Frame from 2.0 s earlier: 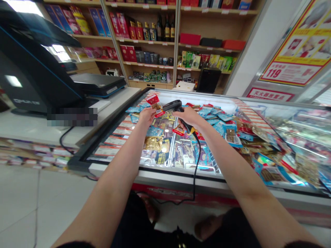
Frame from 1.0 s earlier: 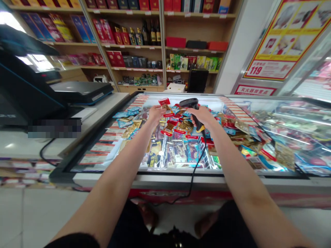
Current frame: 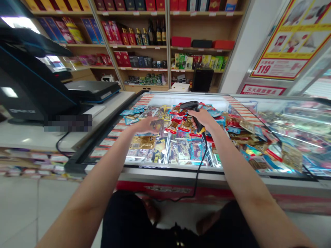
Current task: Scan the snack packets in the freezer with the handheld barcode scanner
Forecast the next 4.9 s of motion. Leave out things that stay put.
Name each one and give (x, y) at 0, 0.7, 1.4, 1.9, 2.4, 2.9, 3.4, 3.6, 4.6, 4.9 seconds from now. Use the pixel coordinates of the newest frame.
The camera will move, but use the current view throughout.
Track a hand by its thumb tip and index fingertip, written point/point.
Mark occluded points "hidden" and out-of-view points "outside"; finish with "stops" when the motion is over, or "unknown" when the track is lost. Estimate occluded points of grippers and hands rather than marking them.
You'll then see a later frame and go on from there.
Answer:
black handheld barcode scanner: (193, 109) (178, 109) (172, 106) (169, 109) (170, 109) (170, 109) (171, 109) (176, 109) (198, 105) (186, 106)
gold snack packet: (157, 125) (154, 119) (152, 110) (151, 108) (153, 108) (153, 108) (153, 109) (158, 110) (176, 110) (176, 110)
left hand: (158, 133)/(159, 123) (155, 125)/(152, 118) (153, 111)/(149, 108) (153, 108)/(150, 107) (153, 109)/(151, 107) (154, 108)/(150, 108) (153, 110)/(151, 108) (157, 111)/(155, 108) (171, 114)/(174, 111) (153, 117)/(151, 115)
right hand: (187, 113)/(191, 116) (174, 114)/(178, 117) (168, 113)/(173, 115) (169, 118)/(174, 120) (169, 118)/(174, 119) (170, 118)/(176, 120) (171, 118)/(175, 119) (173, 117)/(177, 118) (190, 109)/(194, 111) (181, 111)/(184, 113)

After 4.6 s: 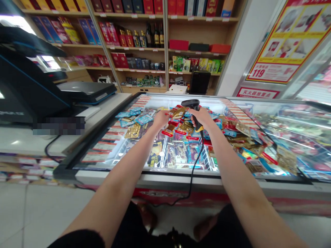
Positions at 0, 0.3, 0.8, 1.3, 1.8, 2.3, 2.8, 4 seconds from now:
black handheld barcode scanner: (194, 107) (183, 109) (164, 109) (165, 108) (165, 109) (168, 110) (198, 106) (181, 108)
light blue snack packet: (144, 119) (146, 117) (145, 117) (148, 115) (149, 116) (152, 116) hidden hidden
left hand: (168, 116)/(171, 114) (150, 120)/(148, 117) (145, 120)/(142, 117) (147, 116)/(146, 113) (148, 116)/(147, 113) (151, 117)/(150, 114) unknown
right hand: (187, 111)/(191, 114) (178, 114)/(181, 116) (159, 116)/(165, 117) (161, 116)/(166, 118) (161, 117)/(166, 119) (164, 117)/(168, 119) (191, 109)/(194, 112) (177, 113)/(180, 115)

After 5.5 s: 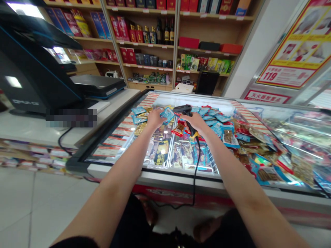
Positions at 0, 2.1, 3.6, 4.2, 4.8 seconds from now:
black handheld barcode scanner: (186, 112) (185, 111) (211, 111) (183, 111) (179, 112)
light blue snack packet: (167, 114) hidden (195, 111) hidden hidden
light blue snack packet: hidden hidden (156, 123) (156, 123) (160, 114)
right hand: (180, 117)/(185, 120) (179, 113)/(183, 120) (204, 112)/(207, 116) (178, 115)/(181, 119) (174, 115)/(177, 119)

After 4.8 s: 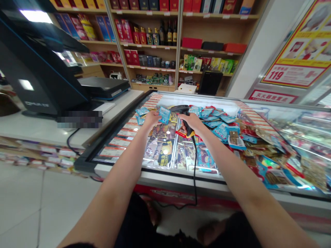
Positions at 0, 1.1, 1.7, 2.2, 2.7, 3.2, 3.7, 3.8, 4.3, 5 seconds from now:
black handheld barcode scanner: (184, 112) (183, 112) (185, 113) (213, 111) (223, 111) (206, 112) (188, 115) (188, 115) (190, 117) (191, 116)
light blue snack packet: (164, 114) (165, 114) (166, 114) (192, 108) (202, 112) (191, 114) hidden hidden hidden hidden
light blue snack packet: (142, 111) (142, 111) (142, 111) (142, 111) (142, 111) (142, 111) (147, 113) (148, 113) (156, 117) (166, 109)
left hand: (162, 118)/(158, 117) (164, 118)/(160, 116) (165, 117)/(160, 115) (188, 110)/(183, 108) (194, 116)/(195, 114) (159, 113)/(157, 110) (157, 117)/(152, 116) (158, 119)/(154, 117) (158, 120)/(150, 118) (169, 113)/(164, 112)
right hand: (178, 116)/(181, 120) (178, 116)/(181, 121) (179, 117)/(182, 121) (204, 112)/(209, 116) (216, 112)/(219, 116) (200, 114)/(203, 119) (182, 119)/(186, 123) (182, 120)/(185, 123) (184, 120)/(188, 123) (185, 120)/(189, 124)

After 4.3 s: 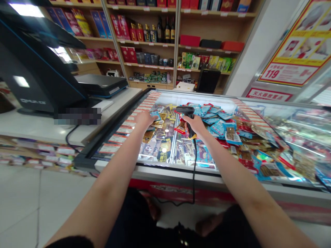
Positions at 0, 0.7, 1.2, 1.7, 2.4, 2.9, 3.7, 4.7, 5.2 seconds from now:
black handheld barcode scanner: (188, 114) (190, 113) (187, 116) (187, 115) (188, 115) (203, 110) (216, 110) (183, 116) (178, 118)
light blue snack packet: (155, 115) (165, 107) (165, 106) (165, 105) (165, 106) (180, 105) (192, 111) hidden hidden
gold snack packet: hidden hidden hidden hidden hidden (159, 119) (159, 119) (162, 115) (163, 112)
left hand: (156, 117)/(148, 115) (168, 110)/(163, 110) (166, 109)/(161, 111) (165, 109)/(161, 111) (166, 110)/(162, 110) (180, 109)/(177, 107) (183, 114)/(184, 111) (159, 115)/(158, 116) (160, 109)/(158, 110)
right hand: (183, 117)/(186, 120) (184, 117)/(188, 121) (182, 120)/(186, 124) (182, 121)/(187, 126) (183, 121)/(188, 126) (196, 114)/(201, 118) (209, 112)/(213, 115) (178, 122)/(182, 125) (175, 126)/(180, 128)

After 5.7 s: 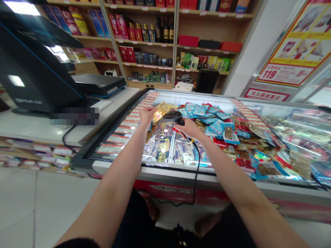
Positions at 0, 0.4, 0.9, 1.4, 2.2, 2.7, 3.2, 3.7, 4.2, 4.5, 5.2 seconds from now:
black handheld barcode scanner: (177, 118) (178, 118) (207, 109) (219, 110) (190, 111) (182, 114) (185, 114) (184, 114) (184, 114) (188, 114) (223, 111)
gold snack packet: (161, 112) (161, 111) (187, 106) (201, 108) (200, 109) (200, 109) (200, 109) (200, 109) (200, 109) (200, 109) hidden
light blue snack packet: (146, 125) (146, 125) (146, 125) (146, 125) (145, 126) (153, 123) (165, 109) (165, 108) (165, 108) (169, 107) (202, 108)
left hand: (158, 109)/(156, 110) (158, 109)/(156, 110) (183, 106)/(182, 105) (193, 111)/(195, 109) (147, 123)/(147, 116) (153, 123)/(151, 119) (162, 111)/(160, 110) (161, 111)/(159, 110) (161, 111)/(159, 110) (165, 110)/(163, 109) (194, 110)/(195, 108)
right hand: (173, 126)/(178, 130) (175, 126)/(180, 128) (200, 112)/(205, 116) (211, 113)/(216, 116) (185, 117)/(189, 120) (177, 119)/(181, 122) (179, 118)/(183, 122) (179, 121)/(183, 126) (179, 121)/(183, 126) (182, 120)/(186, 124) (217, 113)/(220, 119)

